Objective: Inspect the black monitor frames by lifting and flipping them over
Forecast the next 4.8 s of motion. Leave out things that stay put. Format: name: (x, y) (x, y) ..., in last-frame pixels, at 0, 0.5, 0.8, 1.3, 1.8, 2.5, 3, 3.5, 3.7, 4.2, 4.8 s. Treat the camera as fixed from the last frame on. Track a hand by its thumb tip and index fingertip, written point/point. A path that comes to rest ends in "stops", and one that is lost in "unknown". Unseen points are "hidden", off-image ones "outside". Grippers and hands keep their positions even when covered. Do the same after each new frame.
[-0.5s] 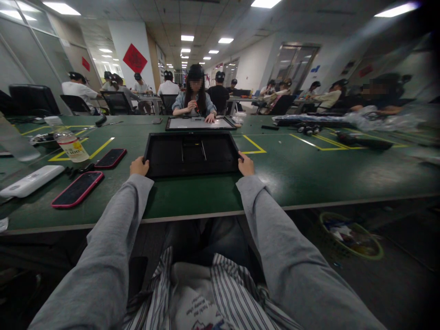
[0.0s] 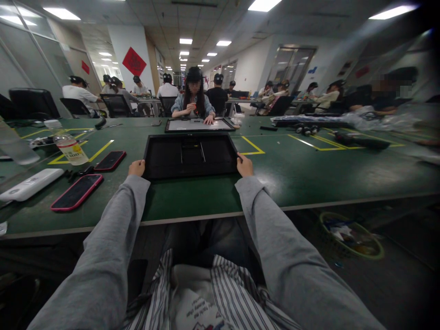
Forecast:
black monitor bezel frame: (192, 155) (204, 153) (213, 153) (202, 154) (192, 155) (192, 137) (192, 147) (193, 155) stops
black monitor back shell: (192, 156) (204, 154) (213, 154) (202, 155) (192, 156) stops
left hand: (144, 161)/(146, 164) (173, 164)/(169, 165) (198, 165)/(191, 164) unknown
right hand: (239, 159)/(238, 153) (245, 157)/(244, 152) (245, 157)/(243, 153) (247, 159)/(248, 153) (240, 160)/(240, 156) (250, 149)/(253, 138) (244, 153)/(245, 144) (240, 159)/(240, 153) stops

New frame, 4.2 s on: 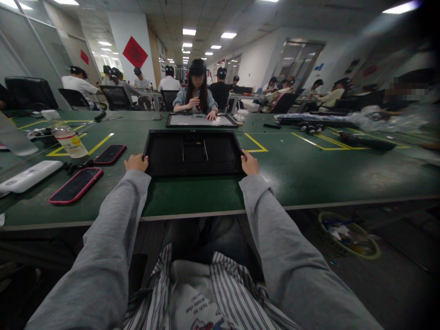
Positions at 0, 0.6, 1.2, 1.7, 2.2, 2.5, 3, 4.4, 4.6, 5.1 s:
black monitor bezel frame: (194, 151) (193, 151) (194, 152) (194, 151) (193, 152) (193, 152) (194, 152) (194, 152) (193, 152) (195, 133)
left hand: (147, 157)/(145, 158) (149, 157)/(145, 158) (146, 157)/(145, 158) (147, 157)/(145, 158) (147, 157)/(145, 158) (147, 157)/(145, 158) (147, 157)/(145, 158) (147, 156)/(145, 157) (149, 158)/(147, 160) (141, 147)/(137, 140)
right hand: (242, 157)/(242, 150) (242, 157)/(242, 150) (244, 156)/(243, 150) (244, 156)/(242, 150) (244, 155)/(242, 150) (244, 156)/(242, 150) (244, 155)/(242, 150) (242, 158)/(242, 150) (242, 158)/(242, 150) (252, 148)/(255, 138)

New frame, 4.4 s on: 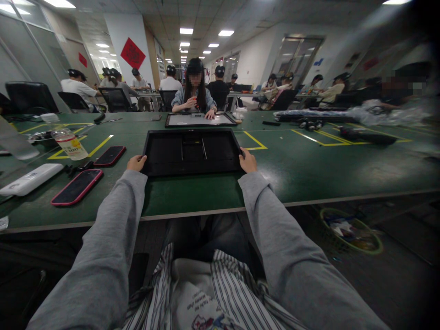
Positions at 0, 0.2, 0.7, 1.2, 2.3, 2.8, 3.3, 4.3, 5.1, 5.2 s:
black monitor bezel frame: (192, 151) (192, 151) (193, 133) (192, 145) (193, 151) (219, 147) (216, 148) (193, 152) (195, 137) (194, 144)
black monitor back shell: (192, 152) (192, 152) (192, 152) (192, 152) (193, 152) (219, 148) (215, 149) (193, 153) stops
left hand: (146, 157)/(145, 158) (148, 159)/(146, 160) (140, 148)/(135, 141) (145, 154)/(142, 153) (146, 159)/(142, 159) (200, 159)/(193, 159) (183, 156)/(178, 156) (149, 158)/(144, 156) (143, 147)/(141, 139) (144, 150)/(144, 145)
right hand: (241, 156)/(241, 148) (241, 157)/(241, 148) (250, 146)/(253, 135) (244, 152)/(244, 143) (245, 152)/(243, 149) (249, 151)/(247, 147) (250, 152)/(248, 148) (243, 156)/(243, 151) (253, 146)/(254, 136) (248, 149)/(249, 141)

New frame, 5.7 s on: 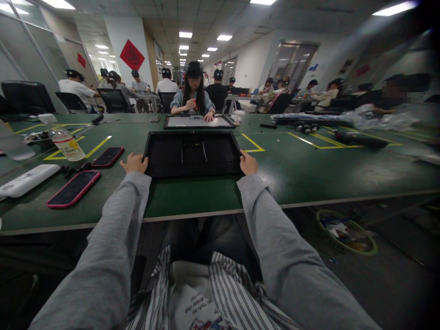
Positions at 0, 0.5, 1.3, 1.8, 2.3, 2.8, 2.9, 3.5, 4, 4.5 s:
black monitor bezel frame: (193, 152) (193, 152) (193, 152) (193, 153) (193, 153) (204, 153) (205, 153) (217, 151) (194, 153) (192, 145)
black monitor back shell: (193, 153) (193, 153) (193, 153) (193, 154) (193, 154) (204, 154) (205, 154) (217, 152) (194, 154) (193, 154)
right hand: (242, 158)/(241, 151) (242, 158)/(242, 151) (242, 158)/(241, 151) (242, 158)/(242, 151) (243, 157)/(242, 151) (250, 153)/(247, 149) (250, 154)/(247, 150) (247, 156)/(244, 152) (243, 158)/(244, 152) (247, 152)/(248, 144)

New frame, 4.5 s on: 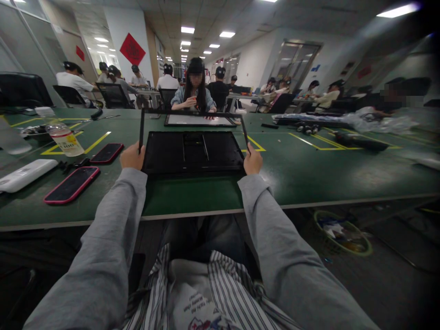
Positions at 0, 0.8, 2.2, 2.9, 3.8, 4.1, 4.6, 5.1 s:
black monitor bezel frame: (193, 143) (193, 150) (193, 152) (193, 153) (194, 152) (196, 126) (194, 150) (194, 151)
left hand: (143, 148)/(141, 144) (146, 154)/(146, 152) (147, 157)/(142, 155) (131, 146)/(125, 144) (146, 156)/(144, 155) (136, 142)/(130, 131) (146, 154)/(147, 152) (147, 157)/(148, 155)
right hand: (248, 152)/(250, 144) (245, 156)/(245, 149) (243, 158)/(244, 152) (243, 158)/(244, 152) (243, 158)/(244, 150) (259, 146)/(265, 132) (243, 156)/(244, 148) (242, 159)/(243, 150)

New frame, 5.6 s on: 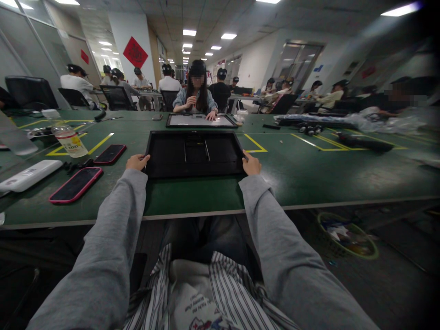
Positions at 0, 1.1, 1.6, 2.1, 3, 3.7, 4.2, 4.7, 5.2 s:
black monitor bezel frame: (195, 152) (211, 150) (200, 151) (194, 150) (195, 152) (196, 153) (197, 153) (196, 142) (195, 152)
black monitor back shell: (195, 153) (211, 151) (200, 151) (194, 151) stops
left hand: (150, 157)/(146, 158) (194, 165)/(190, 164) unknown
right hand: (244, 159)/(245, 151) (240, 157)/(236, 153) (248, 156)/(249, 150) (242, 155)/(242, 153) (243, 160)/(244, 152) (245, 159)/(246, 153) (247, 158)/(247, 151) (253, 150)/(256, 139) (247, 158)/(246, 150)

